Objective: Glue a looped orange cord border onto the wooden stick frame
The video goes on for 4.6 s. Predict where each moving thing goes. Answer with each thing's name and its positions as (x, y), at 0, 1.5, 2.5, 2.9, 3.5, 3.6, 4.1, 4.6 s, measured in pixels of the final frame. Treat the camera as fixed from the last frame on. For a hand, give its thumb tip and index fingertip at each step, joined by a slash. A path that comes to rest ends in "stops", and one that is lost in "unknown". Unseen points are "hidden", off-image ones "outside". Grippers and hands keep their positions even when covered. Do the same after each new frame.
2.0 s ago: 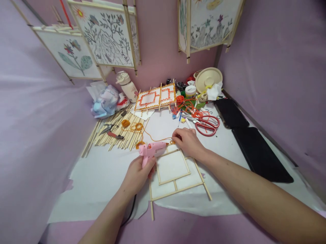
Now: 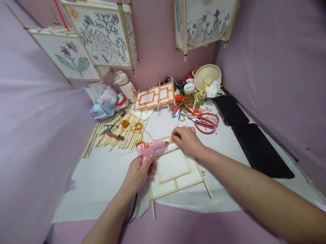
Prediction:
pink hot glue gun: (150, 149) (149, 150) (146, 151) (150, 157) (105, 179) stops
left hand: (153, 154)/(154, 166) (152, 155)/(152, 170) (150, 156)/(148, 174) (151, 161)/(149, 170) (114, 182)/(104, 188) (112, 183)/(103, 190) (167, 145)/(162, 130) (163, 144)/(167, 144)
right hand: (174, 136)/(173, 139) (173, 136)/(173, 139) (174, 136)/(173, 139) (173, 136)/(173, 139) (173, 136)/(173, 138) (174, 136)/(172, 137) (173, 138)/(168, 135) (175, 139)/(166, 138)

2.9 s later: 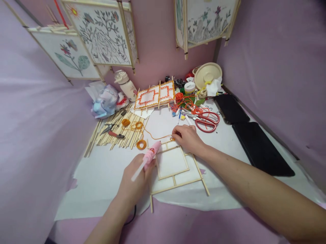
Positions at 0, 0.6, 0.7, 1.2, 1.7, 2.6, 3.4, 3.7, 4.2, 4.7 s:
pink hot glue gun: (151, 155) (107, 177) stops
orange cord strand: (169, 136) (169, 136) (168, 136) (169, 139) (167, 139) (169, 144) (171, 142) (171, 143) stops
left hand: (152, 159)/(150, 168) (115, 180)/(105, 186) (113, 181)/(104, 188) (168, 144)/(162, 129) (164, 142)/(167, 142) (168, 149)/(172, 150) stops
right hand: (174, 135)/(174, 138) (174, 134)/(173, 137) (174, 134)/(173, 136) (174, 137)/(168, 134) (175, 138)/(167, 137) (173, 140)/(168, 141) (174, 139)/(167, 139) (174, 140)/(169, 142) (173, 140)/(170, 141) (175, 141)/(169, 146)

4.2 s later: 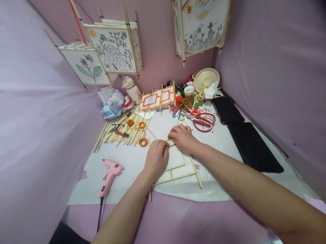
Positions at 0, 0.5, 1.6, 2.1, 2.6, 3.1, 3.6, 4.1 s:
left hand: (166, 146)/(170, 147) (167, 146)/(171, 146) (165, 136)/(167, 137) (167, 134)/(169, 136) (164, 134)/(169, 133) (164, 137)/(168, 135) stops
right hand: (172, 138)/(169, 139) (173, 140)/(168, 143) (174, 139)/(166, 143) (174, 138)/(170, 143) (175, 134)/(171, 134) (177, 139)/(171, 139) (173, 148)/(166, 144) (173, 147)/(167, 144)

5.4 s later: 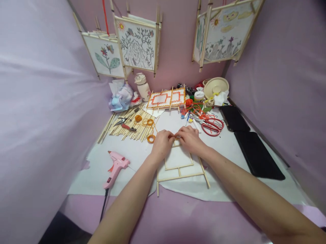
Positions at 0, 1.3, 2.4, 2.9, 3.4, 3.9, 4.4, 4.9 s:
right hand: (180, 137)/(174, 137) (179, 139)/(175, 140) (179, 139)/(175, 139) (180, 139)/(175, 139) (180, 139)/(174, 139) (187, 133)/(179, 128) (186, 134)/(178, 135) (185, 135)/(178, 135)

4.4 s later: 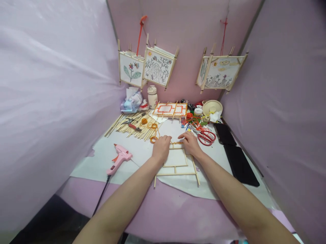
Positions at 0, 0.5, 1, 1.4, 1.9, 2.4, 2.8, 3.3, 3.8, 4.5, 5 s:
pink hot glue gun: (122, 155) (122, 155) (122, 155) (122, 155) (122, 155) (122, 155) (122, 155) (122, 155) (122, 155) (127, 155) (140, 149)
orange cord strand: (174, 142) (176, 142) (164, 133) (168, 131) (170, 131) (169, 131) (169, 132) (172, 131) stops
ring-shaped coil of orange cord: (153, 140) (153, 140) (153, 140) (153, 140) (154, 133) (155, 127) (163, 123) stops
left hand: (168, 142)/(171, 140) (171, 142)/(175, 141) (171, 143)/(175, 143) (172, 143)/(176, 141) (158, 138)/(158, 134) (154, 130)/(156, 127) (163, 140)/(163, 135) (166, 149)/(168, 144) (165, 150)/(166, 141) (133, 155)/(127, 146) unknown
right hand: (185, 140)/(178, 139) (184, 140)/(178, 139) (168, 132)/(168, 131) (174, 132)/(172, 129) (177, 133)/(174, 131) (176, 134)/(173, 131) (176, 134)/(173, 132) (179, 133)/(176, 130) stops

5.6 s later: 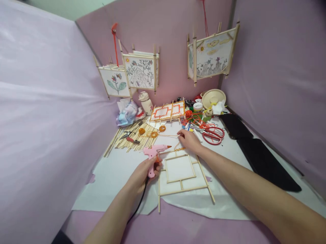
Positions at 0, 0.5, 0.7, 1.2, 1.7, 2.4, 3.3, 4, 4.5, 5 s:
left hand: (157, 156)/(161, 161) (158, 157)/(162, 165) (159, 156)/(162, 166) (161, 154)/(162, 165) (161, 155)/(162, 167) (160, 155)/(161, 167) (161, 155)/(161, 167) (159, 156)/(159, 167) (158, 156)/(157, 168) (156, 157)/(156, 169)

